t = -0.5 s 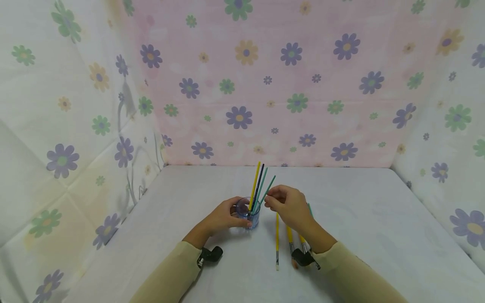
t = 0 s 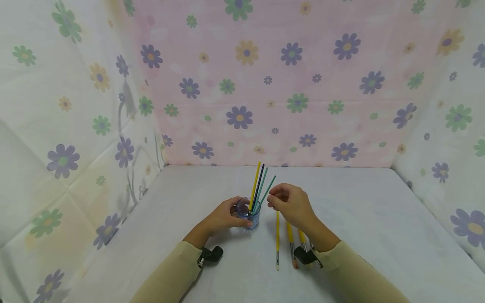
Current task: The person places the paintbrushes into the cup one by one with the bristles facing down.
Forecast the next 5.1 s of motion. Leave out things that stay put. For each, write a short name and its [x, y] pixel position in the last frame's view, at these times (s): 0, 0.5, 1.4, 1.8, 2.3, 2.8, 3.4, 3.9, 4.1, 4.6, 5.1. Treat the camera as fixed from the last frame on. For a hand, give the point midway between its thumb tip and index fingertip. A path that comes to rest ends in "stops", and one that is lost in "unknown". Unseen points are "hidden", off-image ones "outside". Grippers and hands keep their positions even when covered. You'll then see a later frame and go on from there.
teal paintbrush: [317, 232] [317, 232] [317, 232] [317, 232] [317, 232] [318, 232] [322, 232] [325, 232] [325, 232] [327, 230] [327, 223]
right hand: [264, 196] [279, 186] [305, 191] [309, 198] [308, 217] [312, 219] [316, 219] [316, 222] [316, 222] [317, 219] [318, 211]

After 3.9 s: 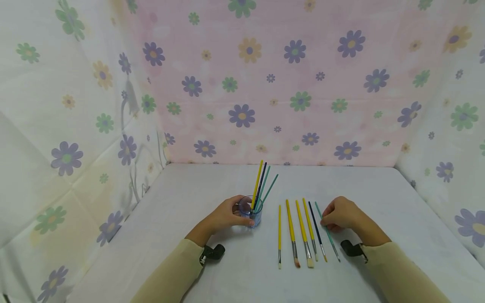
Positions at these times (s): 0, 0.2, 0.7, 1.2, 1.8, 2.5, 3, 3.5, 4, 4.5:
teal paintbrush: [327, 231] [328, 232] [329, 229] [330, 222] [330, 199] [319, 183] [302, 175] [283, 180] [272, 188] [267, 195]
right hand: [318, 222] [318, 221] [320, 218] [321, 211] [322, 187] [314, 173] [299, 171] [281, 178] [269, 186] [263, 192]

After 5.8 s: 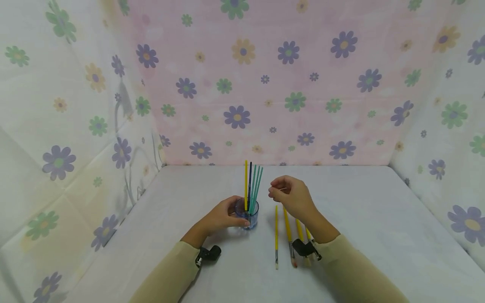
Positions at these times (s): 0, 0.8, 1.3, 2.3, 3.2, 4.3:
dark blue paintbrush: [314, 231] [314, 231] [314, 231] [314, 231] [315, 231] [321, 218]
right hand: [265, 188] [290, 192] [298, 201] [305, 219] [308, 222] [310, 209]

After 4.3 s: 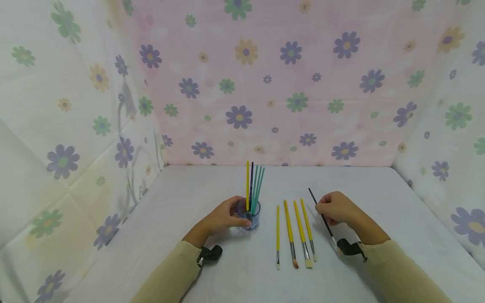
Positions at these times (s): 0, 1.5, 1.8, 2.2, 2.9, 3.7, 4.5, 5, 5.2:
dark blue paintbrush: [324, 219] [303, 178] [295, 178] [285, 180] [269, 187] [262, 196] stops
right hand: [313, 210] [299, 173] [292, 175] [281, 179] [266, 184] [257, 195] [261, 193] [273, 192] [281, 193]

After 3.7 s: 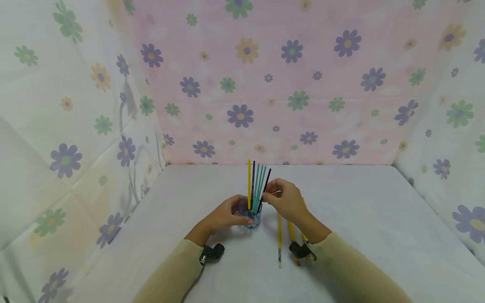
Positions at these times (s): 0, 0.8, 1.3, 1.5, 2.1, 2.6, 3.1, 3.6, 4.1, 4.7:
right hand: [259, 193] [262, 191] [274, 191] [282, 192] [300, 199] [301, 209] [302, 217] stops

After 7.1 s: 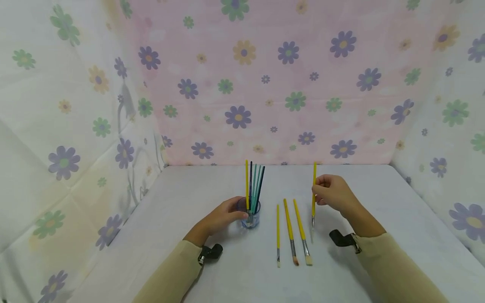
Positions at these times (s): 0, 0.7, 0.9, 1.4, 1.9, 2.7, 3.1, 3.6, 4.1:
yellow paintbrush: [314, 199] [301, 180] [300, 174] [289, 173] [277, 177] [267, 188] [265, 192] stops
right hand: [308, 187] [297, 172] [296, 167] [285, 167] [275, 173] [264, 183] [261, 187] stops

